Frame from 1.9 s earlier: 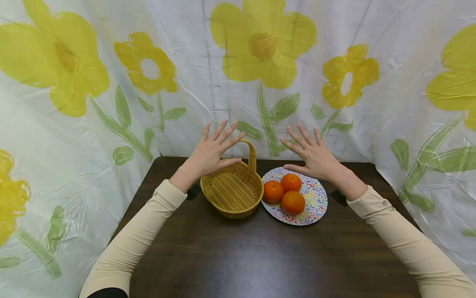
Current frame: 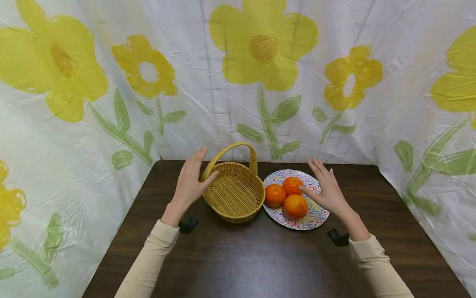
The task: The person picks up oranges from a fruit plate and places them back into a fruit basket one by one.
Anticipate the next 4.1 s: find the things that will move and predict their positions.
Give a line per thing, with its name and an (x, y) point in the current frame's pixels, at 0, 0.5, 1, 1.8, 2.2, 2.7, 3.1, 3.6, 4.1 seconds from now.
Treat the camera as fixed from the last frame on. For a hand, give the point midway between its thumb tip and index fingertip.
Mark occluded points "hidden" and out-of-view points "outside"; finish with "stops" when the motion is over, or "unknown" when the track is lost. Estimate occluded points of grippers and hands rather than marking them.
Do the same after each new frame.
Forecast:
left hand: (210, 160) (208, 171) (208, 181) (208, 190) (210, 193) stops
right hand: (301, 175) (301, 183) (301, 192) (299, 200) (298, 203) (296, 205) (295, 206) (294, 206) (297, 202)

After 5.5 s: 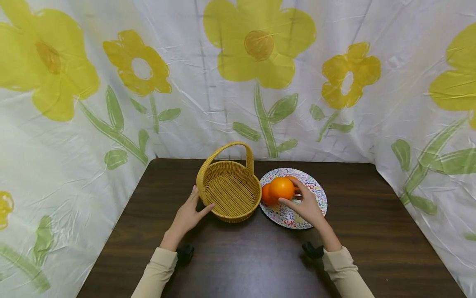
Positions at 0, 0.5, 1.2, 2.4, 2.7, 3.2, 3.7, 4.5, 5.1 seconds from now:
orange: (282, 190) (273, 187) (264, 183) (253, 185) (251, 183) (246, 182) (242, 182) (237, 181) (236, 183)
right hand: (280, 189) (273, 185) (263, 182) (250, 183) (248, 181) (243, 179) (238, 180) (233, 179) (233, 181)

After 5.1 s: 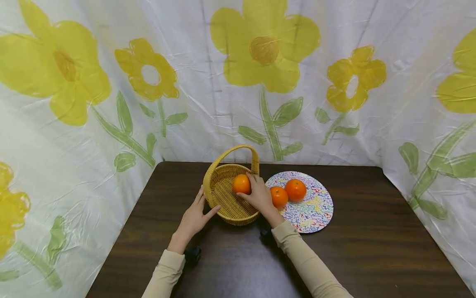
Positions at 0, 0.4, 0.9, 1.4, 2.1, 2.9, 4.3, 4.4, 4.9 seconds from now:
right hand: (238, 183) (239, 182) (239, 182) (240, 181) (244, 181) (255, 180) (270, 191) stops

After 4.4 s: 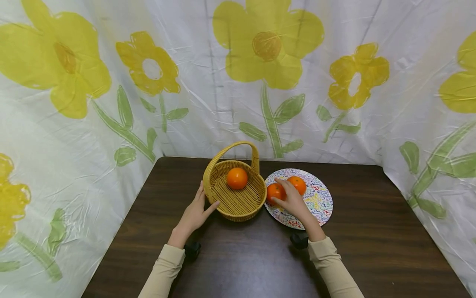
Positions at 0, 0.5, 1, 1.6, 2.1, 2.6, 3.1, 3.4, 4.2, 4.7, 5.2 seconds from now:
orange: (277, 195) (276, 194) (277, 193) (278, 187) (275, 183) (268, 182) (261, 181) (258, 181) (254, 184) stops
right hand: (270, 189) (269, 192) (270, 191) (271, 185) (269, 181) (262, 179) (256, 178) (252, 179) (247, 182) stops

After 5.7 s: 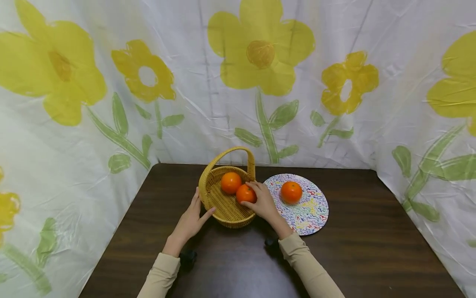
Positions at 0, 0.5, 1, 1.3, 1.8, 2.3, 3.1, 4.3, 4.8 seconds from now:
right hand: (240, 193) (240, 193) (240, 194) (240, 194) (240, 193) (247, 189) (271, 186) (291, 187) (290, 188)

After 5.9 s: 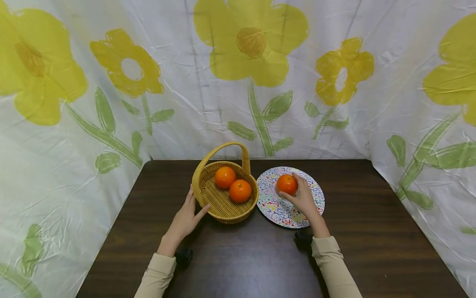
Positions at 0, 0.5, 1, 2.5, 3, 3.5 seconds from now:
orange: (287, 185) (287, 185) (285, 185) (268, 179) (261, 181) (253, 184)
right hand: (283, 183) (283, 183) (282, 182) (264, 177) (257, 179) (247, 182)

